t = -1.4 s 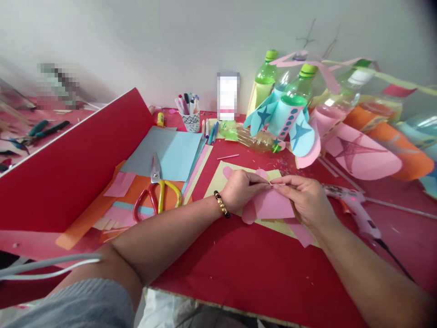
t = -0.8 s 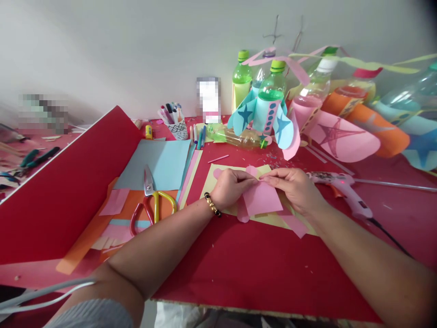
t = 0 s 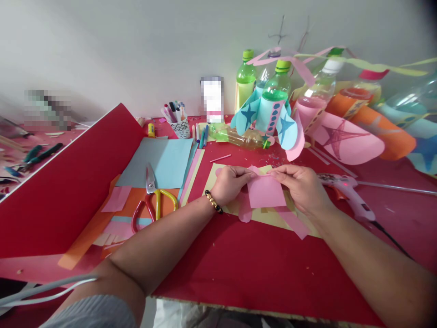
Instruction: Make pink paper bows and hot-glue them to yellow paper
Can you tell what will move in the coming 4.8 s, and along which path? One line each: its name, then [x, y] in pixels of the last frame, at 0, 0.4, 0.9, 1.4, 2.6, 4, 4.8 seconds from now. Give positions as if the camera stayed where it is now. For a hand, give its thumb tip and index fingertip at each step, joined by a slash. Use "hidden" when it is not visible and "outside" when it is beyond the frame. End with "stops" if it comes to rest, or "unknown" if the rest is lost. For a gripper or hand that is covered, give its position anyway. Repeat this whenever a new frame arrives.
right hand: [272, 172]/[268, 174] [272, 172]/[268, 173] [271, 174]/[266, 172] [269, 176]/[264, 173] [268, 179]/[266, 176] [263, 182]/[262, 182] [265, 179]/[265, 184]

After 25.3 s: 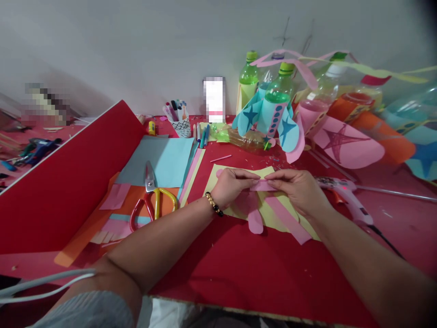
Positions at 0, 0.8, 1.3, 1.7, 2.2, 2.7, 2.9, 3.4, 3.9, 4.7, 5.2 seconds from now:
pink paper piece: [263, 185] [262, 184] [262, 184] [261, 183] [263, 186] [262, 185] [262, 185] [262, 183] [264, 184] [262, 200] [262, 199]
left hand: [262, 182]/[261, 178] [261, 183]/[259, 179] [262, 184]/[258, 181] [263, 185]/[260, 182] [263, 185]/[261, 186] [265, 184]/[260, 187] [265, 184]/[260, 188] [260, 182]/[258, 186] [264, 186]/[260, 190] [272, 198]/[265, 199] [270, 196]/[262, 200]
right hand: [267, 182]/[266, 178] [267, 181]/[264, 177] [266, 182]/[264, 179] [266, 183]/[264, 179] [266, 185]/[264, 181] [265, 183]/[264, 185] [265, 184]/[265, 187] [267, 179]/[269, 186] [268, 178]/[269, 185] [266, 188]/[273, 198] [265, 188]/[273, 199]

